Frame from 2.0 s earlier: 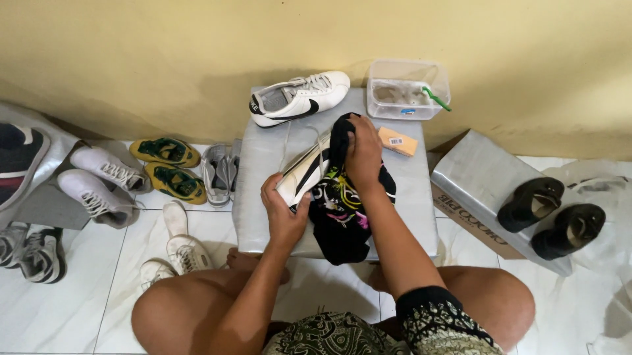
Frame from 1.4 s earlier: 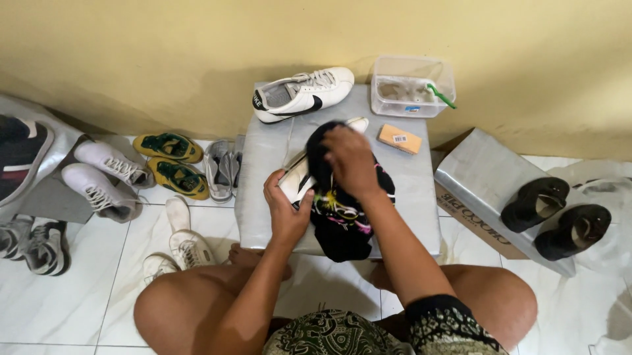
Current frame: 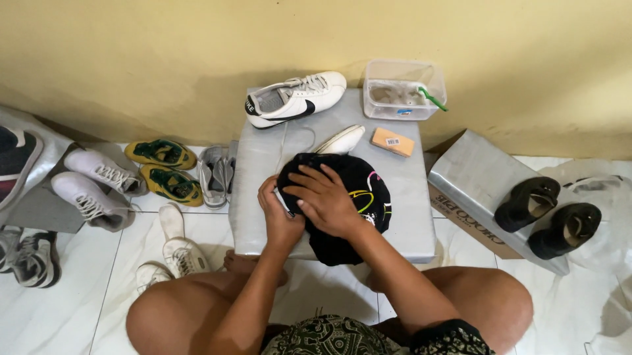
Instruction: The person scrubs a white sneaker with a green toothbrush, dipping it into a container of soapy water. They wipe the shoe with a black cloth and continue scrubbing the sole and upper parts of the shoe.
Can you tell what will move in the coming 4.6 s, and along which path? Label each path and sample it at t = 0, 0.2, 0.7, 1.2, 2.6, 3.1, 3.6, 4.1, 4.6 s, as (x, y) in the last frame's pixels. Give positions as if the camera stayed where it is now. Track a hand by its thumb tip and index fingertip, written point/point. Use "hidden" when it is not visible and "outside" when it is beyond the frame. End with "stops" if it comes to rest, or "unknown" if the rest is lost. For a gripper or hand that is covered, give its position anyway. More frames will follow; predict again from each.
white sneaker with black swoosh: (326, 151) (303, 174) (314, 162) (318, 162) (312, 162) (314, 164) (319, 163) (316, 148) (309, 150)
black cloth with colorful print: (348, 205) (342, 206) (339, 210) (350, 220) (352, 214) stops
green toothbrush: (432, 99) (432, 99) (432, 99) (432, 99) (432, 99) (428, 92) (430, 107) (367, 128) (329, 143)
left hand: (303, 200)/(280, 181) (308, 200)/(282, 182) (305, 197)/(280, 181) (309, 196)/(280, 180) (305, 195)/(274, 177) (309, 198)/(277, 181) (303, 191)/(278, 172) (310, 184)/(297, 169) (306, 190)/(278, 162)
right hand: (298, 200)/(285, 191) (323, 172)/(313, 159) (343, 186)/(333, 169) (378, 182)/(376, 180) (595, 7)/outside (444, 99)/(445, 87) (447, 135)/(446, 123) (390, 158)/(379, 149) (353, 146)/(353, 154)

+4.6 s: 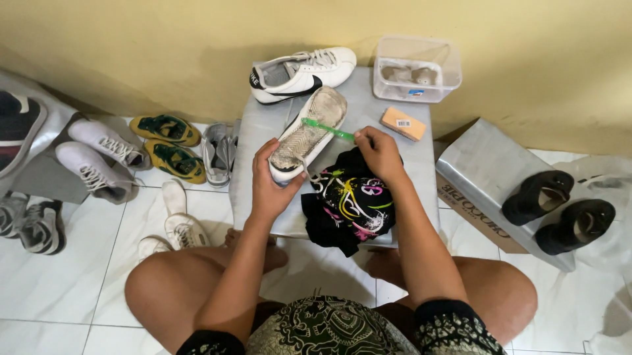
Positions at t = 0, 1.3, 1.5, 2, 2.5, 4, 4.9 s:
green toothbrush: (331, 129) (305, 159) (318, 141) (310, 149) (304, 162) (301, 162) (300, 156)
right hand: (355, 134)/(355, 142) (316, 152)/(324, 154) (334, 136)/(340, 142) (325, 147)/(331, 148) (317, 154)/(322, 155) (317, 160)/(319, 156) (320, 157)/(316, 151)

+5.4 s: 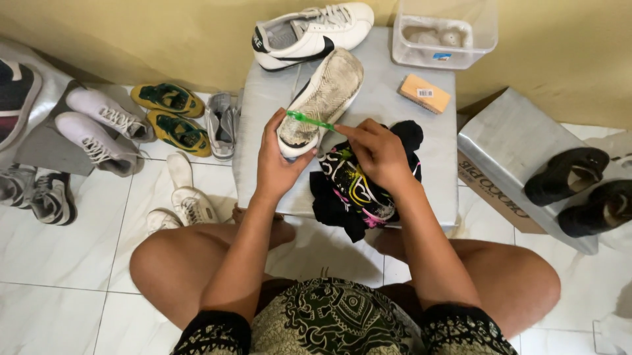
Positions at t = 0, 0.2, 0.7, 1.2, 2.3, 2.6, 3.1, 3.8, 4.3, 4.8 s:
green toothbrush: (316, 122) (323, 139) (334, 134) (344, 115) (324, 128) (347, 106) (340, 116) (328, 129) stops
left hand: (316, 151)/(284, 112) (316, 150)/(285, 111) (317, 149)/(284, 109) (315, 145)/(280, 105) stops
right hand: (354, 137)/(336, 127) (359, 156)/(340, 146) (360, 155)/(349, 144) (372, 143)/(362, 128) (357, 148)/(341, 134) (376, 133)/(362, 116) (369, 137)/(358, 127) (360, 144)/(348, 136) (357, 146)/(344, 138) (353, 148)/(341, 138)

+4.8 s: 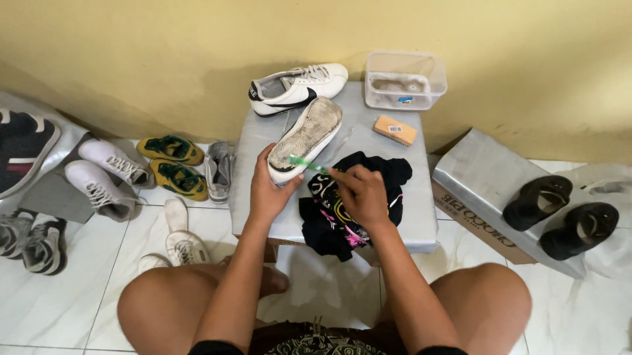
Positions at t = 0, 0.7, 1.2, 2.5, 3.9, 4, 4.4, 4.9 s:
white sneaker with black swoosh: (306, 139) (305, 139) (305, 139) (304, 145) (305, 154) stops
green toothbrush: (315, 168) (326, 151) (326, 151) (335, 145) (410, 107) (409, 116) (345, 145) (325, 161)
left hand: (304, 177)/(274, 144) (304, 177)/(273, 145) (304, 177)/(274, 145) (302, 180)/(272, 150) (303, 193)/(275, 163) stops
right hand: (341, 181)/(330, 172) (353, 172)/(340, 156) (354, 172)/(340, 156) (354, 169)/(349, 153) (416, 134)/(419, 115) (414, 143)/(417, 124) (358, 161)/(352, 148) (348, 175)/(340, 168)

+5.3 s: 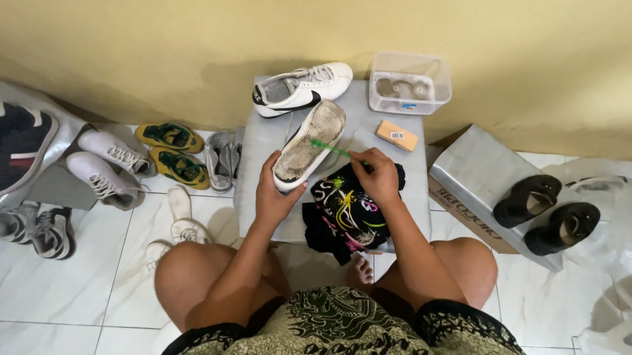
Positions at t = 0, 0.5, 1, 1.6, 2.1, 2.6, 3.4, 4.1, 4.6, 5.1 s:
green toothbrush: (334, 149) (329, 157) (336, 148) (338, 144) (343, 138) (337, 145) (336, 145) (329, 157) (333, 160) (334, 152)

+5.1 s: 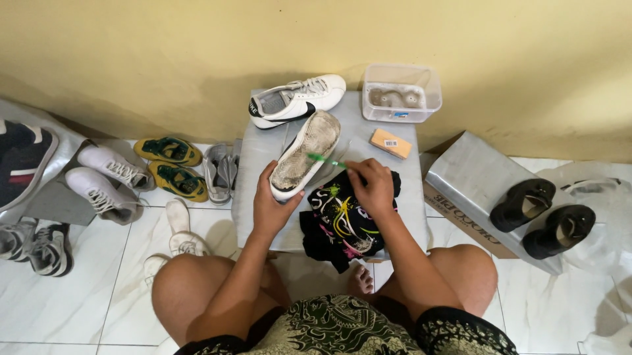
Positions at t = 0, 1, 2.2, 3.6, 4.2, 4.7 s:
green toothbrush: (331, 162) (338, 153) (333, 151) (318, 172) (319, 172) (322, 166)
right hand: (348, 170)/(346, 165) (356, 165)/(353, 158) (353, 166)/(345, 159) (343, 179)/(332, 173) (343, 179)/(333, 173) (346, 174)/(336, 168)

